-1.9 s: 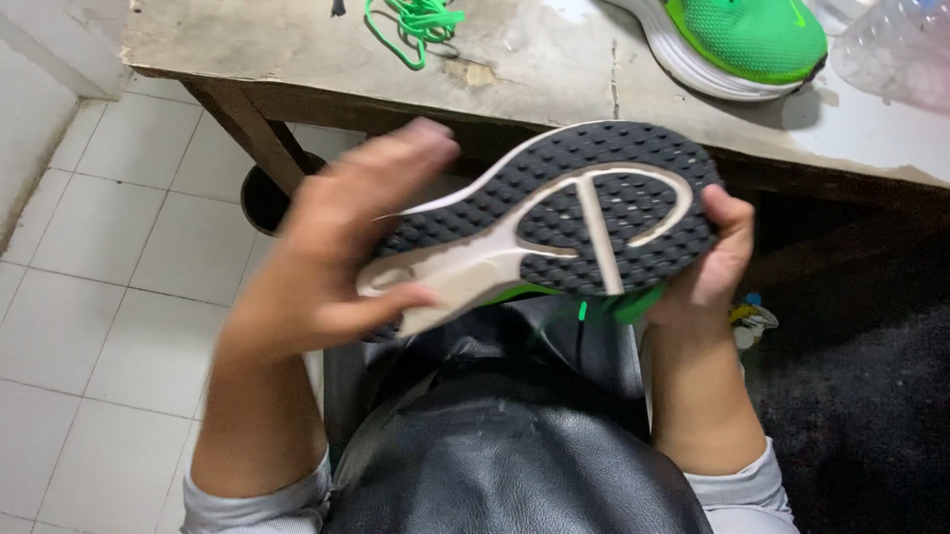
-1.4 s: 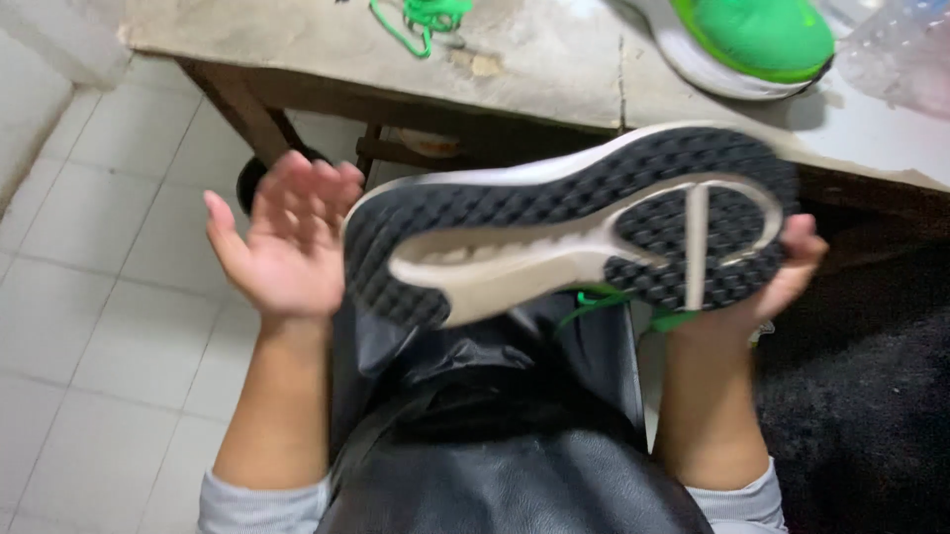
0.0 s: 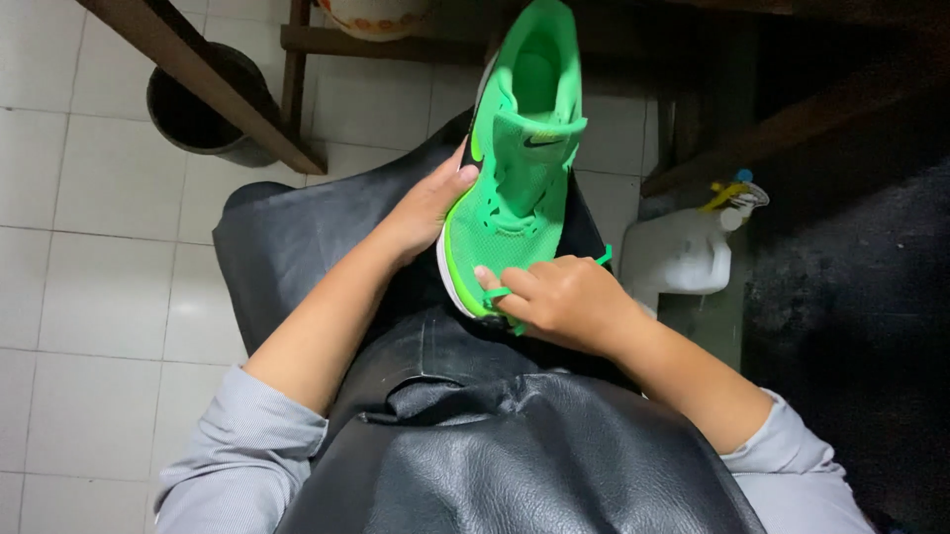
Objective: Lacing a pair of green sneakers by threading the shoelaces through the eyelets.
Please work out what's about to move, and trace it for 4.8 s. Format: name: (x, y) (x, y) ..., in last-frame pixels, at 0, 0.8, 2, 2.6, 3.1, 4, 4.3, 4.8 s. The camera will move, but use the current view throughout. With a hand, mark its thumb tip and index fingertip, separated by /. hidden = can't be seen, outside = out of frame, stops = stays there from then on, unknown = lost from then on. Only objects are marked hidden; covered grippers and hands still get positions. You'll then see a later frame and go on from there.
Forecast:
green sneaker: (517, 163) (524, 193) (529, 199) (534, 198) stops
green shoelace: (512, 300) (623, 176) (614, 157) (612, 156) (603, 147) (589, 180) (573, 209) (558, 240)
left hand: (489, 171)/(487, 133) (508, 226)/(477, 142) (548, 137)/(522, 144) (541, 117)/(518, 136) (534, 125)/(553, 127) (575, 228)/(590, 155) (495, 200)/(496, 215) (432, 214)/(431, 229)
right hand: (508, 303)/(498, 286) (554, 183)/(616, 95) (583, 154)/(590, 163) (589, 149)/(608, 162) (598, 153)/(585, 133) (577, 192)/(551, 155) (682, 200)/(628, 214) (717, 191)/(702, 218)

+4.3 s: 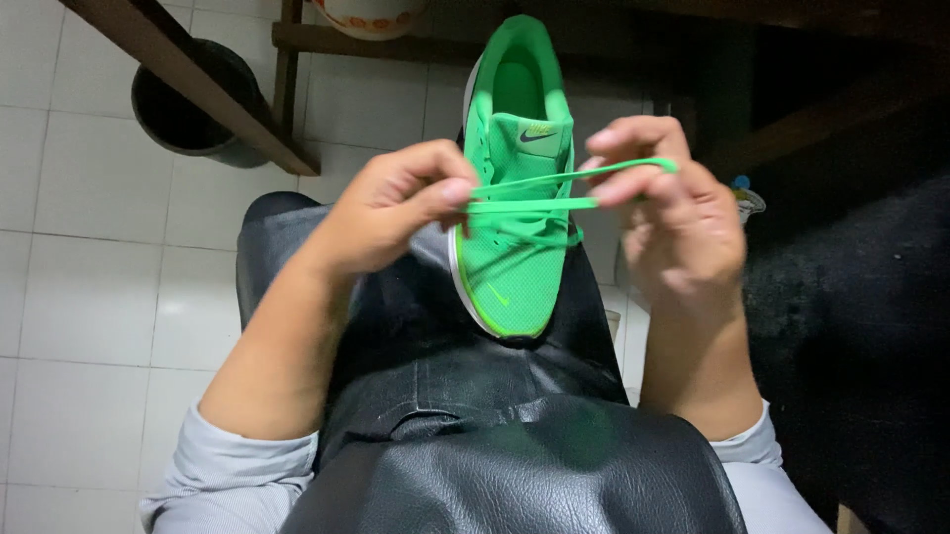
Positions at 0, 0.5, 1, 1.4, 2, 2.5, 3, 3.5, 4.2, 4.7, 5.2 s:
green shoelace: (549, 196) (538, 227) (527, 225) (487, 256) (449, 258) (471, 310) (487, 316) (486, 318) (487, 306) stops
left hand: (467, 191)/(469, 206) (403, 208)/(403, 224) (422, 201)/(444, 204) (479, 262)/(468, 264) (383, 169)/(371, 179) (416, 192)/(419, 195) (476, 260)/(468, 256) (483, 258)/(462, 268) (477, 253)/(472, 234) (472, 247)/(477, 218) (472, 245)/(480, 228)
right hand: (663, 181)/(608, 198) (700, 167)/(686, 195) (639, 224)/(624, 228) (504, 276)/(502, 223) (498, 322)/(526, 328) (507, 275)/(494, 267) (538, 244)/(507, 234) (531, 245)/(507, 237) (516, 242)/(496, 238) (507, 241)/(498, 239) (505, 241)/(506, 236)

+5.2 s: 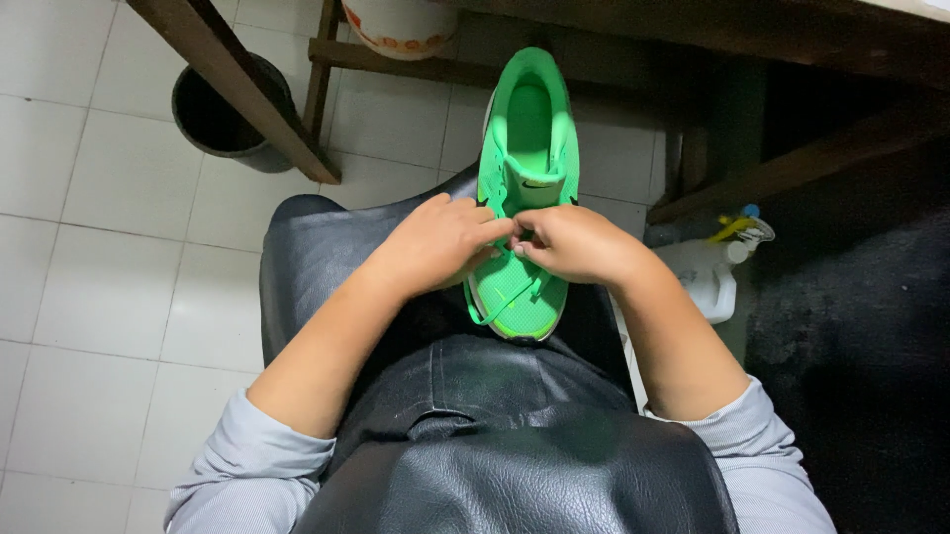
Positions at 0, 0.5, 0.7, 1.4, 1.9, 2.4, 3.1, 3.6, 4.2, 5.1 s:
green shoelace: (502, 304) (507, 299) (522, 284) (537, 275) (495, 219) (482, 283) (489, 278) (530, 305) (538, 319) (519, 328)
left hand: (491, 252)/(501, 235) (499, 247)/(505, 238) (505, 246)/(506, 238) (531, 291)/(537, 286) (466, 215)/(469, 148) (468, 261)/(483, 230) (521, 257)/(519, 204) (475, 349)/(462, 380) (516, 266)/(518, 254) (546, 241)/(550, 237)
right hand: (524, 248)/(524, 244) (538, 237)/(537, 225) (553, 197)/(549, 187) (528, 232)/(534, 218) (548, 232)/(546, 240) (575, 232)/(580, 248) (532, 249)/(531, 254) (616, 225)/(630, 235) (589, 223)/(619, 224) (581, 257)/(588, 259)

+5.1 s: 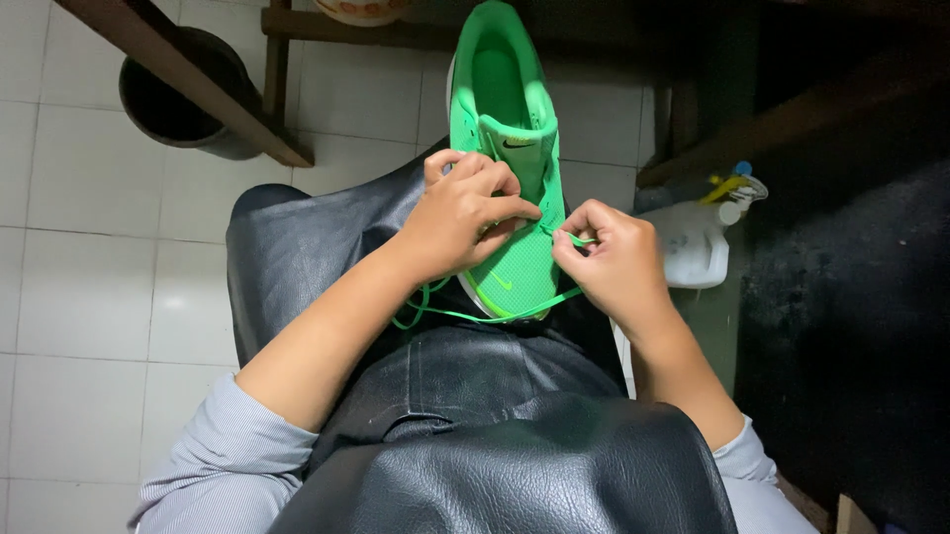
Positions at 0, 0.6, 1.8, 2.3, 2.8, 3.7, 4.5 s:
green sneaker: (505, 163) (503, 162) (490, 170) (490, 170) (490, 170) (490, 170) (482, 158)
green shoelace: (497, 316) (497, 317) (433, 295) (431, 297) (432, 295) (433, 296) (501, 231)
left hand: (520, 222)/(523, 218) (518, 219)/(516, 218) (491, 158)/(482, 131) (488, 159)/(473, 104) (497, 151)/(494, 136) (501, 154)/(496, 142) (411, 156)/(428, 116)
right hand: (558, 237)/(565, 239) (552, 229)/(547, 224) (510, 156)/(504, 165) (508, 145)/(499, 148) (500, 162)/(492, 157) (496, 173)/(489, 162) (542, 180)/(532, 185)

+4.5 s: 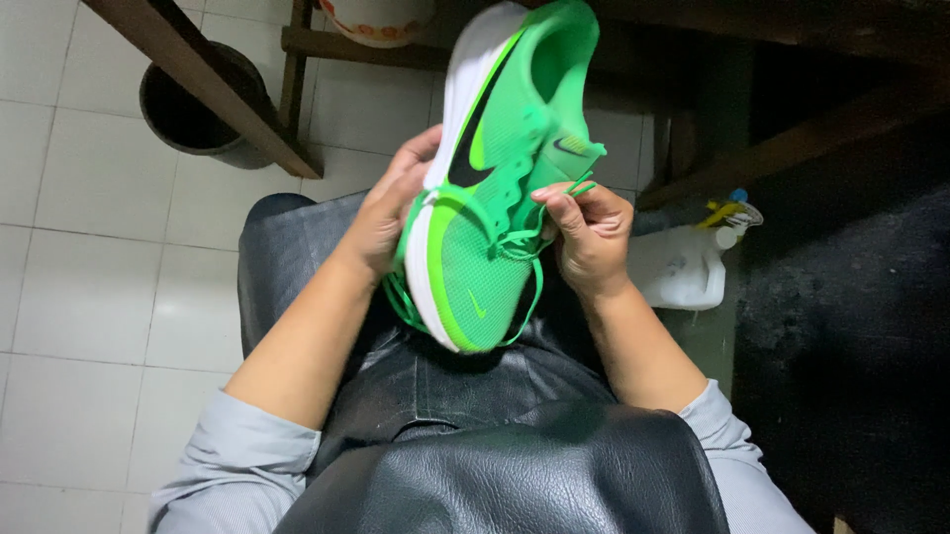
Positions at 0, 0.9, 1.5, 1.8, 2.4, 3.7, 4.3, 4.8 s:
green sneaker: (497, 175) (350, 178) (368, 157) (269, 156) (330, 163) (324, 166) (354, 169) (358, 169)
green shoelace: (512, 245) (437, 248) (416, 282) (491, 210) (442, 272) (431, 256) (426, 269) (426, 268)
left hand: (432, 170)/(447, 134) (288, 226)/(308, 109) (301, 283)/(265, 112) (235, 277)/(138, 99) (256, 269)/(284, 160) (271, 271)/(224, 153) (323, 296)/(270, 136) (305, 263)/(270, 120)
right hand: (553, 198)/(543, 202) (587, 152)/(573, 184) (438, 302)/(470, 304) (613, 191)/(598, 210) (431, 283)/(411, 233) (420, 274)/(414, 209) (421, 268)/(427, 249) (416, 279)/(416, 266)

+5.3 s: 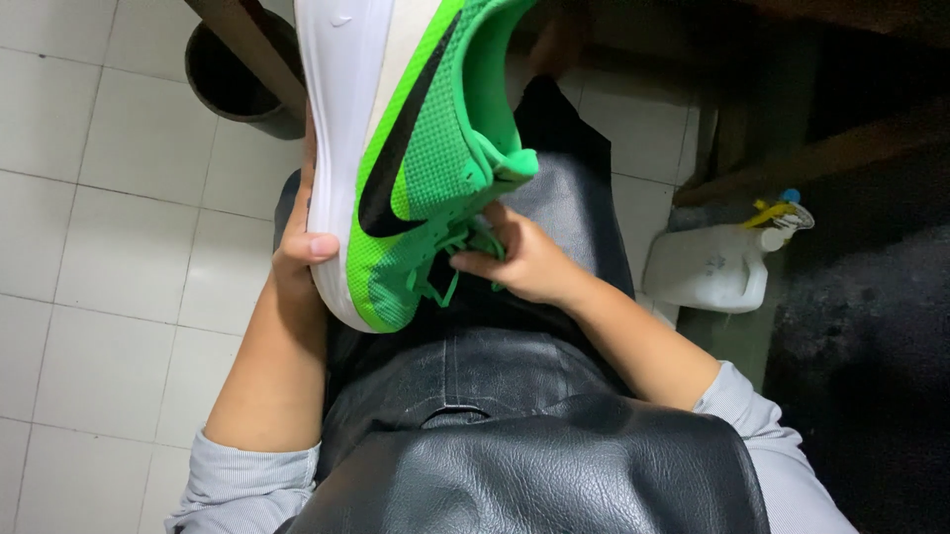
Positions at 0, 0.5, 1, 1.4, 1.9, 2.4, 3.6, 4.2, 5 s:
green sneaker: (408, 148) (415, 161) (448, 191) (525, 216) (528, 205) (535, 198) (545, 197) (546, 199) (551, 192)
green shoelace: (468, 249) (463, 255) (607, 176) (605, 193) (558, 173) (565, 170) (578, 171) (577, 170) (614, 131)
left hand: (362, 248)/(339, 93) (332, 200)/(362, 108) (373, 191)/(422, 183) (465, 205)/(496, 148) (479, 250)/(479, 235) (519, 252)/(512, 251) (520, 237)/(521, 235) (531, 259)/(518, 255) (539, 246)/(535, 246)
right hand: (445, 262)/(449, 220) (487, 247)/(506, 275) (700, 94)/(679, 155) (590, 157)/(626, 201) (547, 143)/(584, 172) (551, 132)/(588, 156) (572, 129)/(609, 166) (570, 129)/(608, 163) (609, 74)/(633, 142)

